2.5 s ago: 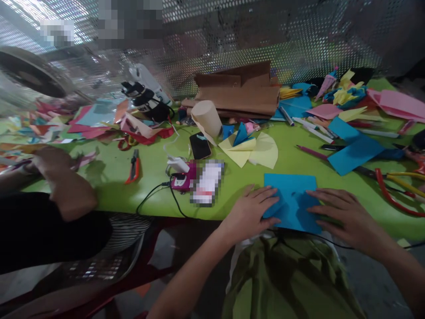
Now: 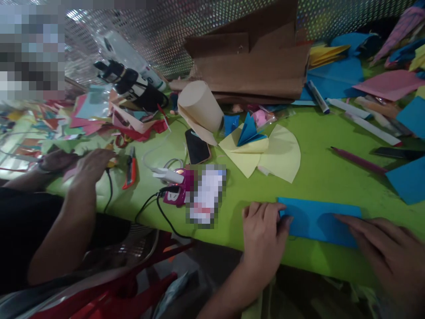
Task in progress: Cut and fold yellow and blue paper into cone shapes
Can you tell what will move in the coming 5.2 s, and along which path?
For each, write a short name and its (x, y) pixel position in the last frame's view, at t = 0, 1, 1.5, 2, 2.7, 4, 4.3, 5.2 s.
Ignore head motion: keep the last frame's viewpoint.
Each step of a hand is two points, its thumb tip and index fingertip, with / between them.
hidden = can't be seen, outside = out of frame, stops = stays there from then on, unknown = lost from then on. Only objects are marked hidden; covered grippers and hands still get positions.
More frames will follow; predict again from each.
square blue paper sheet: (319, 222) (315, 221) (316, 219) (320, 221) (317, 223) (350, 252) (355, 285) (333, 238)
left hand: (286, 216)/(284, 211) (287, 217)/(290, 209) (297, 250)/(319, 232) (306, 270)/(309, 232) (287, 266)/(299, 235) (302, 256)/(328, 240) outside/(347, 295) (299, 256)/(311, 256)
right hand: (353, 236)/(337, 218) (349, 229)/(337, 215) (351, 230)/(338, 214) (330, 269)/(320, 243) (346, 273)/(343, 252) (356, 272)/(330, 261) (397, 293)/(375, 289) (370, 265)/(354, 252)

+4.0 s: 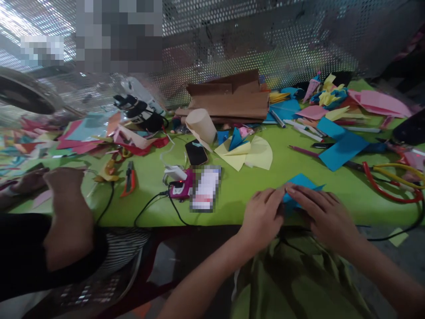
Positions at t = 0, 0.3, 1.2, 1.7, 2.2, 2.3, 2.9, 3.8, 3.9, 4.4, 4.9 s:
square blue paper sheet: (300, 191) (303, 202) (298, 198) (295, 193) stops
left hand: (278, 205)/(289, 187) (297, 241)/(294, 197) (279, 214)/(286, 211) (271, 200)/(268, 196) (271, 198)/(271, 193) (271, 197)/(271, 194) (270, 195)/(269, 194) (269, 191)/(270, 193) (269, 191)/(270, 193) (269, 193)/(272, 194) (281, 203)/(291, 193)
right hand: (309, 208)/(288, 192) (323, 203)/(313, 204) (321, 210)/(312, 206) (313, 196)/(321, 198) (312, 199)/(304, 192) (313, 199)/(303, 192) (314, 200)/(304, 190) (312, 196)/(303, 185) stops

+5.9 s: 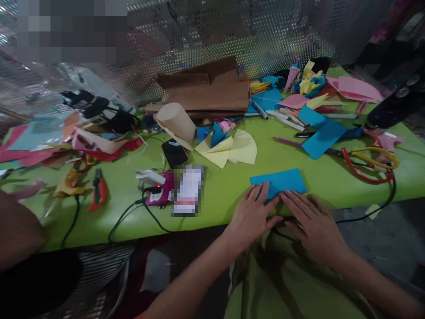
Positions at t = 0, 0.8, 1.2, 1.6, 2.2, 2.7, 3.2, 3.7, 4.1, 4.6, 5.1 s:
square blue paper sheet: (279, 183) (277, 186) (278, 185) (276, 188) (279, 188) (286, 175) (271, 189) (280, 167) (280, 159) (274, 186) (278, 192)
left hand: (281, 218)/(281, 195) (248, 224)/(248, 203) (273, 227)/(270, 198) (271, 223)/(268, 200) (259, 198)/(253, 173) (266, 183)/(286, 165) (247, 197)/(259, 198) (248, 177)/(239, 157) (255, 166)/(255, 162) (258, 201)/(267, 196) (259, 211)/(264, 196)
right hand: (288, 221)/(281, 197) (300, 214)/(295, 194) (307, 207)/(298, 192) (287, 189)/(283, 171) (288, 189)/(284, 173) (295, 180)/(289, 172) (292, 202)/(278, 191) (299, 178)/(295, 176) (301, 165)/(299, 163) (310, 185)/(300, 173) (309, 194)/(299, 191)

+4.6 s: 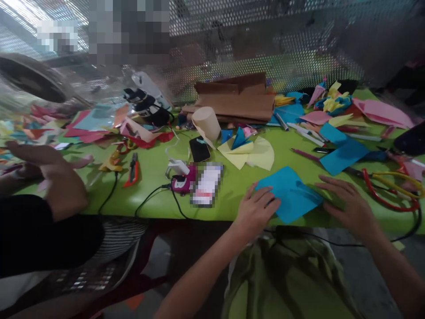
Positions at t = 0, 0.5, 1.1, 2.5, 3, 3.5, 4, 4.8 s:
square blue paper sheet: (288, 194) (291, 201) (287, 186) (302, 159) (296, 152) (298, 166) (298, 161) (313, 147)
left hand: (271, 205)/(281, 202) (270, 215)/(277, 201) (260, 194)/(260, 196) (284, 160)/(286, 164) (286, 144)/(287, 146) (288, 159)/(290, 160) (289, 155)/(288, 156) (287, 153)/(285, 155)
right hand: (325, 200)/(316, 185) (323, 209)/(312, 204) (321, 201)/(318, 198) unknown

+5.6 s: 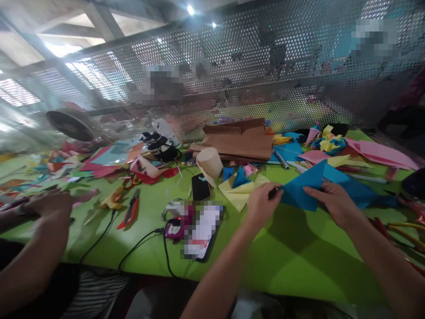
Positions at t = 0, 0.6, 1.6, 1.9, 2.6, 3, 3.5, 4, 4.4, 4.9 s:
square blue paper sheet: (305, 189) (304, 195) (302, 196) (304, 194) (306, 192) (307, 183) stops
left hand: (281, 191)/(282, 191) (283, 192)/(286, 196) (281, 193)/(285, 190) (285, 194)/(285, 193) (285, 195)/(288, 192) (284, 197)/(290, 186) stops
right hand: (303, 188)/(302, 191) (297, 193)/(295, 194) (293, 194)/(292, 194) (295, 192)/(295, 192) (293, 193)/(295, 195) (293, 194)/(298, 195) (293, 193)/(297, 197) (293, 193)/(297, 196) (289, 195)/(295, 202) (289, 194)/(295, 204)

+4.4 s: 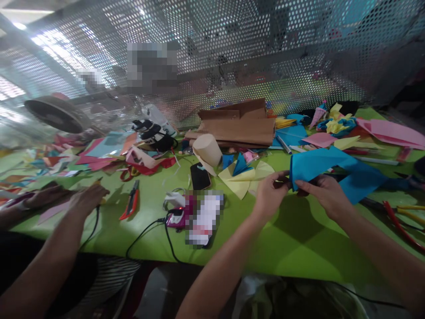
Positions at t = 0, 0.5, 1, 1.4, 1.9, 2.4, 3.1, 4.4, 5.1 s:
square blue paper sheet: (314, 166) (314, 165) (315, 164) (315, 164) (316, 165) (311, 179) (306, 183) (306, 180) (306, 175)
left hand: (290, 184)/(293, 174) (289, 185)/(293, 174) (291, 185)/(293, 175) (290, 186)/(292, 176) (288, 186)/(293, 177) (286, 178)/(290, 173) (284, 180)/(287, 182) (282, 182)/(286, 171) (284, 181)/(285, 169)
right hand: (293, 181)/(299, 188) (293, 181)/(299, 190) (294, 180)/(299, 188) (294, 180)/(296, 183) (296, 178)/(300, 185) (293, 186)/(293, 179) (295, 183)/(293, 178) (292, 182)/(294, 185) (292, 181)/(291, 179)

